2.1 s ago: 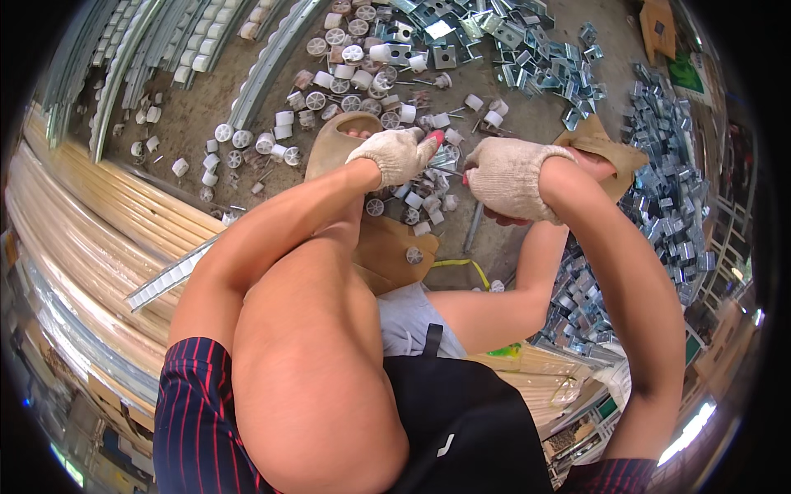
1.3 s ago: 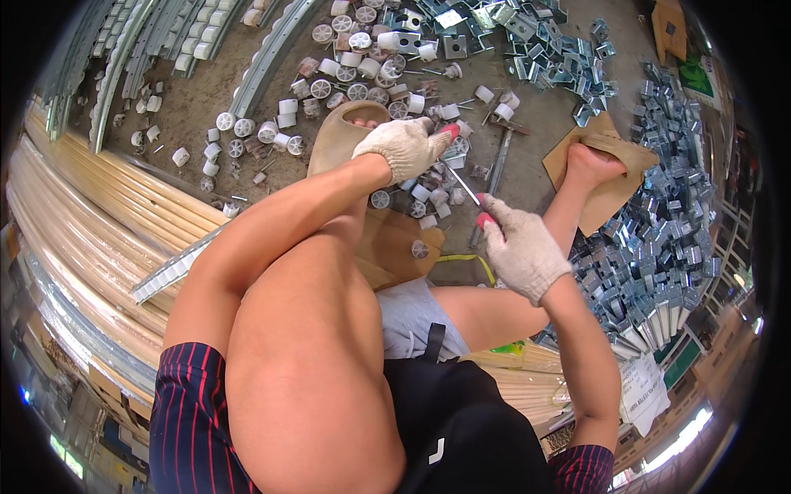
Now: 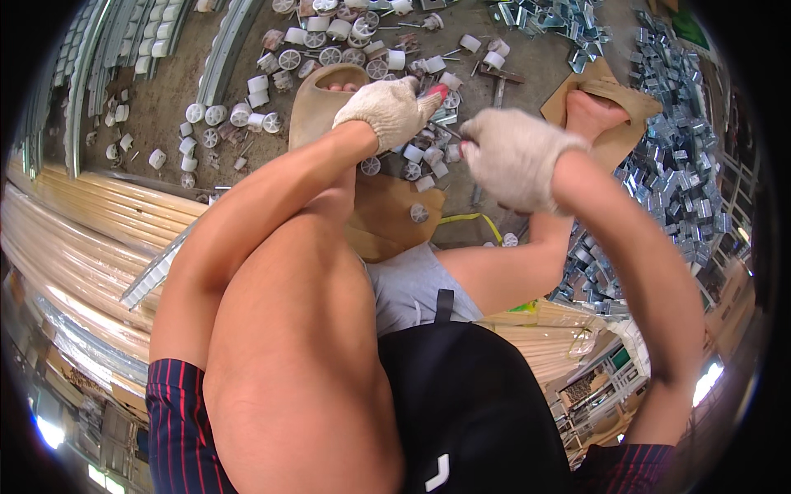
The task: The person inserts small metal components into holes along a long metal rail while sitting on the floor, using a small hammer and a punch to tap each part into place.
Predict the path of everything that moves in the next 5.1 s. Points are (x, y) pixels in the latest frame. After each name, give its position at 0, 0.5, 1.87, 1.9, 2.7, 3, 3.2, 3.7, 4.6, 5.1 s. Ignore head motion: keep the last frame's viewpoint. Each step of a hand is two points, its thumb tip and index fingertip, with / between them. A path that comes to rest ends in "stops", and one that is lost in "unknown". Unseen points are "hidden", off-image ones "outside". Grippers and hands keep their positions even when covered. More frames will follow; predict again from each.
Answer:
metal roller rail with white wheels: (185, 241) (187, 252) (231, 209) (232, 204) (297, 202) (294, 201) (371, 139) (372, 145) (359, 145) (364, 127)
yellow-handled screwdriver: (459, 136) (529, 93) (511, 151) stops
steel end bracket with holes: hidden hidden (483, 25) (487, 37) (423, 110) (417, 114) (418, 111) (419, 125) (404, 120) (399, 108)
left hand: (442, 92)/(407, 92) (434, 92)/(400, 87) (404, 132)/(378, 95) (407, 130)/(380, 93) (393, 157)/(377, 122) (382, 162)/(368, 123) (388, 160)/(380, 113) (382, 163)/(383, 118) (370, 183)/(360, 100) (382, 158)/(345, 82)
right hand: (469, 158)/(481, 159) (564, 110)/(551, 98) (498, 37)/(498, 35) (508, 46)/(504, 41) (446, 80)/(443, 82) (432, 82)/(428, 83) (430, 73)/(425, 73) (420, 90)/(414, 93) (485, 70)/(463, 58) (415, 43)/(387, 49)

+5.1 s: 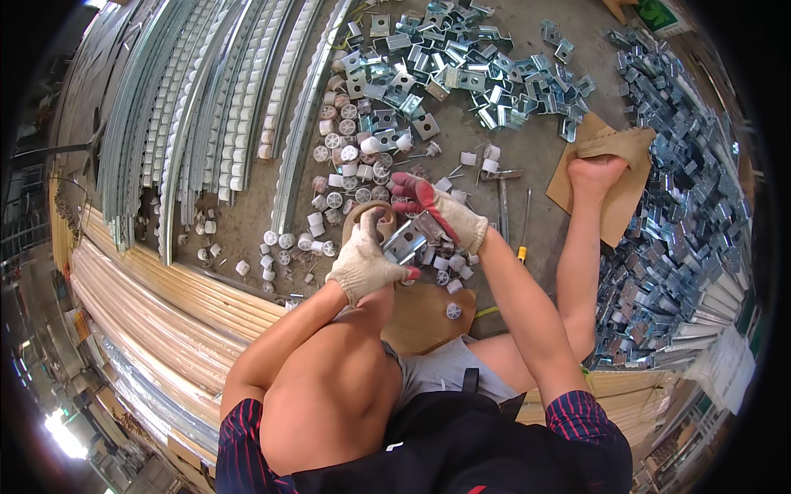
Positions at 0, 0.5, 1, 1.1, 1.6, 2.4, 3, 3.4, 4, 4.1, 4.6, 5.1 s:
metal roller rail with white wheels: (393, 251) (358, 270) (358, 260) (375, 256) (369, 252) (319, 292) (73, 307) (328, 244) (319, 291) (326, 284) (294, 305) (295, 301)
small metal-handled hammer: (503, 210) (508, 214) (551, 219) (485, 238) (476, 227) (551, 228) (539, 227) stops
steel end bracket with holes: (415, 232) (411, 221) (418, 204) (438, 198) (418, 211) (417, 201) hidden hidden (202, 389) (200, 389) (197, 388) (193, 389)
steel end bracket with holes: hidden hidden hidden hidden hidden hidden hidden (492, 102) (471, 206) (463, 219) (476, 203) (424, 153)
left hand: (409, 273)/(376, 217) (373, 283)/(360, 264) (381, 273)/(359, 260) (395, 270)/(374, 252) (387, 265)/(367, 240) (311, 315)/(304, 288) unknown
right hand: (414, 179)/(400, 187) (499, 217)/(523, 210) (534, 226)/(527, 219) (495, 246)/(483, 238) (493, 240)/(479, 230) (541, 237)/(555, 226) (500, 181)/(512, 165) (468, 132)/(492, 104) (485, 210)/(477, 186) (477, 230)/(470, 192) (464, 228)/(487, 186) (483, 199)/(513, 174)

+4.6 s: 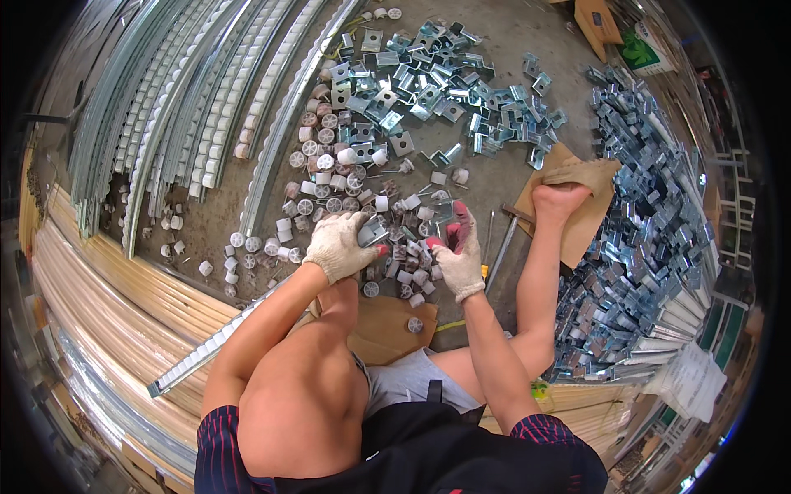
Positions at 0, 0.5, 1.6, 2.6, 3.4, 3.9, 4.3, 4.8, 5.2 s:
metal roller rail with white wheels: (257, 309) (258, 306) (257, 304) (242, 326) (238, 324) (281, 295) (271, 313) (287, 310) (295, 310)
steel end bracket with holes: (444, 220) (401, 170) stops
steel end bracket with holes: hidden hidden (423, 180) (416, 238) (416, 255) (396, 241) (405, 235) stops
left hand: (380, 251)/(365, 212) (380, 248)/(367, 206) (379, 244)/(369, 213) (386, 250)/(370, 223) (368, 250)/(367, 214) (359, 251)/(366, 218) (384, 265)/(368, 233) (383, 273)/(376, 244) (381, 274)/(383, 244)
right hand: (429, 244)/(455, 205) (449, 217)/(479, 195) (415, 191)/(428, 169) (436, 226)/(429, 220) (411, 255)/(424, 235) (388, 252)/(409, 241) (416, 226)/(422, 223) (423, 201)/(415, 202) (419, 201)/(409, 201)

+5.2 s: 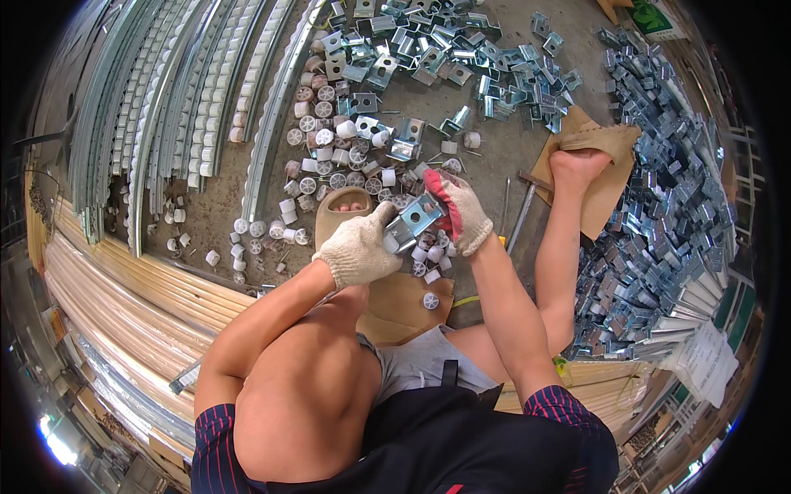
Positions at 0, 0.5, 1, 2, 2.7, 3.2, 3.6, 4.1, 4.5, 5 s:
metal roller rail with white wheels: (303, 296) (304, 301) (296, 304) (285, 283) (283, 281) (281, 286) (289, 289) (288, 278) (295, 273) (289, 279)
small metal-handled hammer: (520, 216) (520, 216) (520, 216) (519, 225) (524, 217) (472, 223) (489, 222) (528, 223) (537, 223) (475, 236)
steel end bracket with holes: (177, 385) (178, 383) (174, 384) (170, 385) (168, 388) (165, 388) (166, 386) (167, 374) stops
steel end bracket with holes: (420, 214) (421, 224) (421, 229) (407, 192) (406, 192) (419, 189) (424, 190) (426, 189) (431, 191) (420, 201)
left hand: (391, 252)/(392, 220) (393, 259)/(395, 226) (401, 263)/(401, 231) (382, 236)/(375, 190) (380, 235)/(376, 196) (394, 231)/(394, 192) (403, 237)/(394, 199) (407, 231)/(392, 194) (383, 242)/(369, 210) (381, 240)/(365, 211)
right hand: (429, 172)/(418, 173) (430, 192)/(424, 191) (429, 193)/(427, 197) (505, 239)/(517, 244) (508, 237)/(505, 225) (483, 252)/(480, 227) (504, 243)/(502, 215) (522, 254)/(529, 224) (523, 240)/(532, 217) (491, 260)/(484, 230)

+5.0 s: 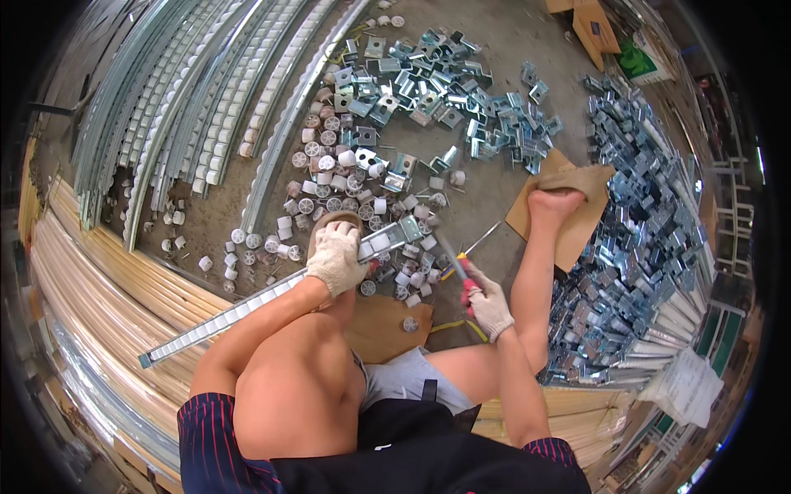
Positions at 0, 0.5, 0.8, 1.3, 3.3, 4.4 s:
metal roller rail with white wheels: (279, 290) (276, 292) (275, 289) (257, 294) hidden hidden
small metal-handled hammer: (455, 262) (463, 246) (478, 247) hidden (447, 250) (447, 250)
left hand: (368, 262)/(356, 234) (370, 265)/(356, 237) (359, 271)/(348, 228) (273, 300)/(261, 284) (402, 326)/(438, 271) (398, 320)/(408, 284)
right hand: (469, 287)/(463, 259) (468, 282)/(468, 253) (478, 275)/(484, 251) (440, 260)/(464, 228) (664, 291)/(673, 303) (515, 417)/(518, 420)

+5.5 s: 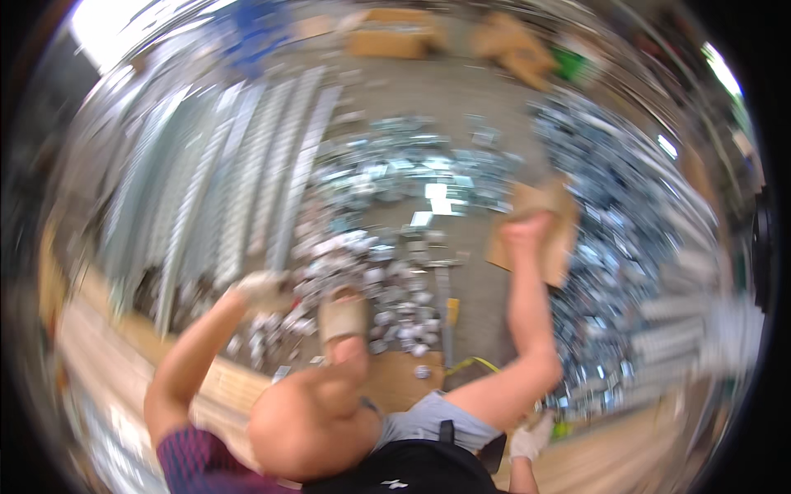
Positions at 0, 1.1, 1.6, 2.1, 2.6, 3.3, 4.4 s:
yellow-handled screwdriver: (452, 305) (452, 305) (452, 305) (452, 305) (454, 288) stops
second metal roller rail with white wheels: hidden (267, 187) (291, 225) (332, 287) (321, 330) (324, 296) (292, 356)
steel end bracket with holes: hidden hidden hidden hidden hidden (391, 254) (406, 310)
left hand: (294, 306)/(291, 287) (265, 272)/(259, 252) (239, 257)/(238, 250) (334, 417)/(342, 400) (336, 423)/(341, 408) (344, 298)/(322, 287) (346, 354)/(333, 330)
right hand: (524, 418)/(551, 408) (447, 320)/(454, 305) (425, 332)/(432, 319) (443, 326)/(446, 314) (440, 307)/(444, 294) (395, 272)/(393, 252) (408, 292)/(404, 292)

